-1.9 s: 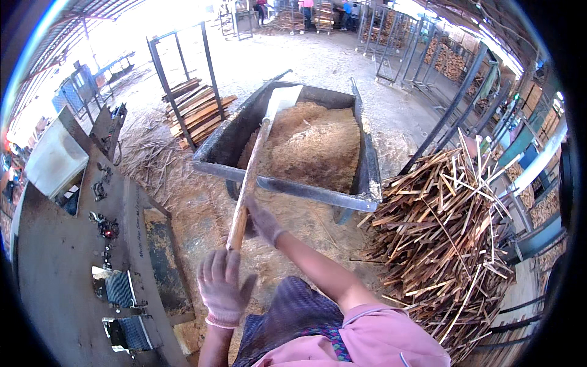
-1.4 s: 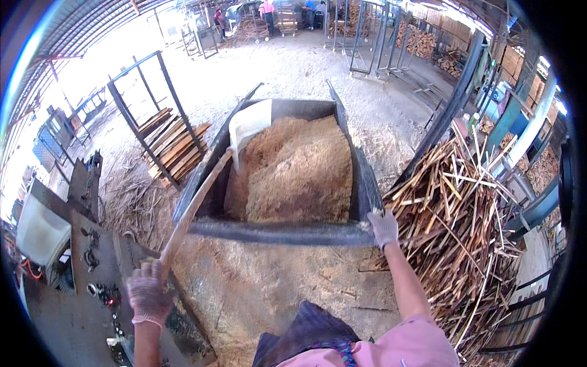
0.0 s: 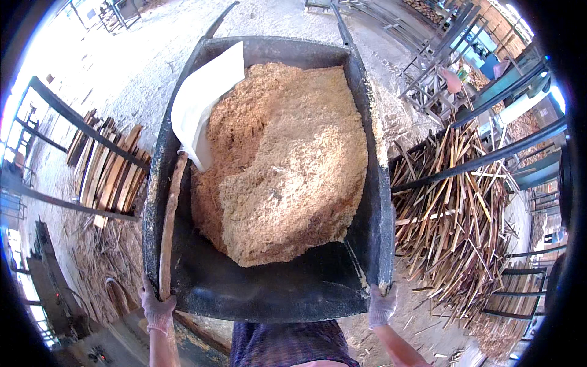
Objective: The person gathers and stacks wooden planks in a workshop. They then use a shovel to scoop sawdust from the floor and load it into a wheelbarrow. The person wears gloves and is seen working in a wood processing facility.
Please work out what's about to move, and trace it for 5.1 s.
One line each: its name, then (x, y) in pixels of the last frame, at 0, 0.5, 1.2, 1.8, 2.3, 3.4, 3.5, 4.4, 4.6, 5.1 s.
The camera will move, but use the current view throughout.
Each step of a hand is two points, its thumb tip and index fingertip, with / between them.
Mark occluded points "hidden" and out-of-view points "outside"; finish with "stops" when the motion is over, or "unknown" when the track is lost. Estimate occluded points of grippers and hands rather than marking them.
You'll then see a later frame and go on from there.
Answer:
white scoop shovel with wooden handle: (180, 167) (196, 84) (250, 24) (283, 5) outside outside hidden hidden hidden hidden
black wheelbarrow with sawdust: (273, 179) (266, 105) (305, 34) (323, 8) (335, 1) (354, 8) (354, 8) hidden hidden hidden
left hand: (171, 301)/(142, 274) (149, 208)/(132, 180) (185, 97)/(177, 83) (238, 47)/(229, 36) (267, 31)/(257, 23) (315, 20)/(315, 16) (321, 25)/(322, 22) (337, 121)/(341, 124) (347, 168)/(348, 170) (357, 235)/(360, 234)
right hand: (374, 289)/(384, 285) (344, 242)/(355, 247) (348, 136)/(360, 145) (361, 77)/(369, 83) (369, 56)/(375, 64) (342, 54)/(347, 62) (327, 88)/(326, 96) (238, 156)/(233, 151) (206, 171)/(207, 167) (235, 260)/(229, 259)

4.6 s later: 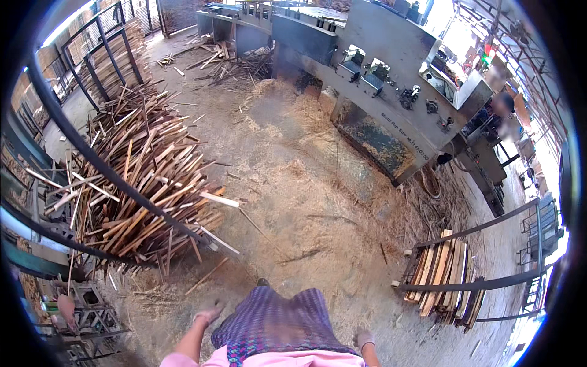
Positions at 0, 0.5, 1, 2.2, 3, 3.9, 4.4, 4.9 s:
left hand: (223, 304)/(219, 302) (237, 241)/(231, 240) (256, 241)/(253, 247) (215, 126)/(216, 132) (202, 102)/(201, 109) (199, 83)/(199, 91) (184, 76)/(184, 80) (181, 60)/(180, 64)
right hand: (356, 326)/(354, 330) (344, 249)/(348, 251) (323, 143)/(327, 146) (232, 33)/(231, 34) (192, 15)/(185, 14) (223, 52)/(222, 53) (237, 49)/(238, 50) (233, 52)/(234, 54)

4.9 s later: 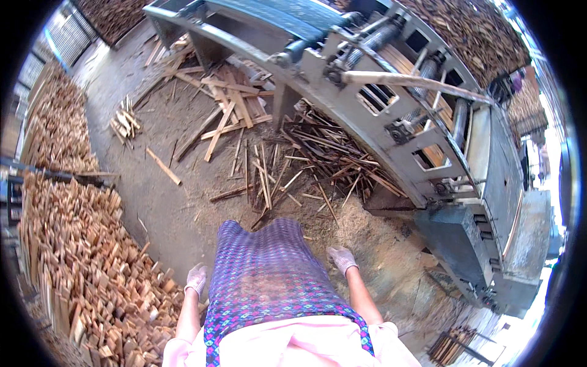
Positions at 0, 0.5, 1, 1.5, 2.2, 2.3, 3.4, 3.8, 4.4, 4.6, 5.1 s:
long wooden pole with metal tip: (422, 83) (422, 83) (422, 83) (422, 83) (422, 83) (422, 83) (458, 101) (448, 68) (379, 147) (351, 237) (299, 255)
left hand: (205, 268)/(204, 266) (230, 219)/(227, 214) (235, 198)/(232, 194) (241, 228)/(241, 222) (311, 89)/(304, 69) (345, 88)/(349, 56) (356, 101)/(368, 93) (331, 162)/(340, 137) (235, 260)/(236, 258) (195, 273)/(195, 272) (163, 307)/(162, 305)
right hand: (329, 251)/(330, 256) (347, 283)/(342, 287) (322, 276)/(319, 276) (317, 306)/(312, 308) (307, 295)/(298, 297) (306, 290)/(298, 295) (317, 268)/(315, 270) (382, 221)/(379, 209) (287, 212)/(283, 208) (309, 238)/(300, 229) (280, 241)/(276, 243)

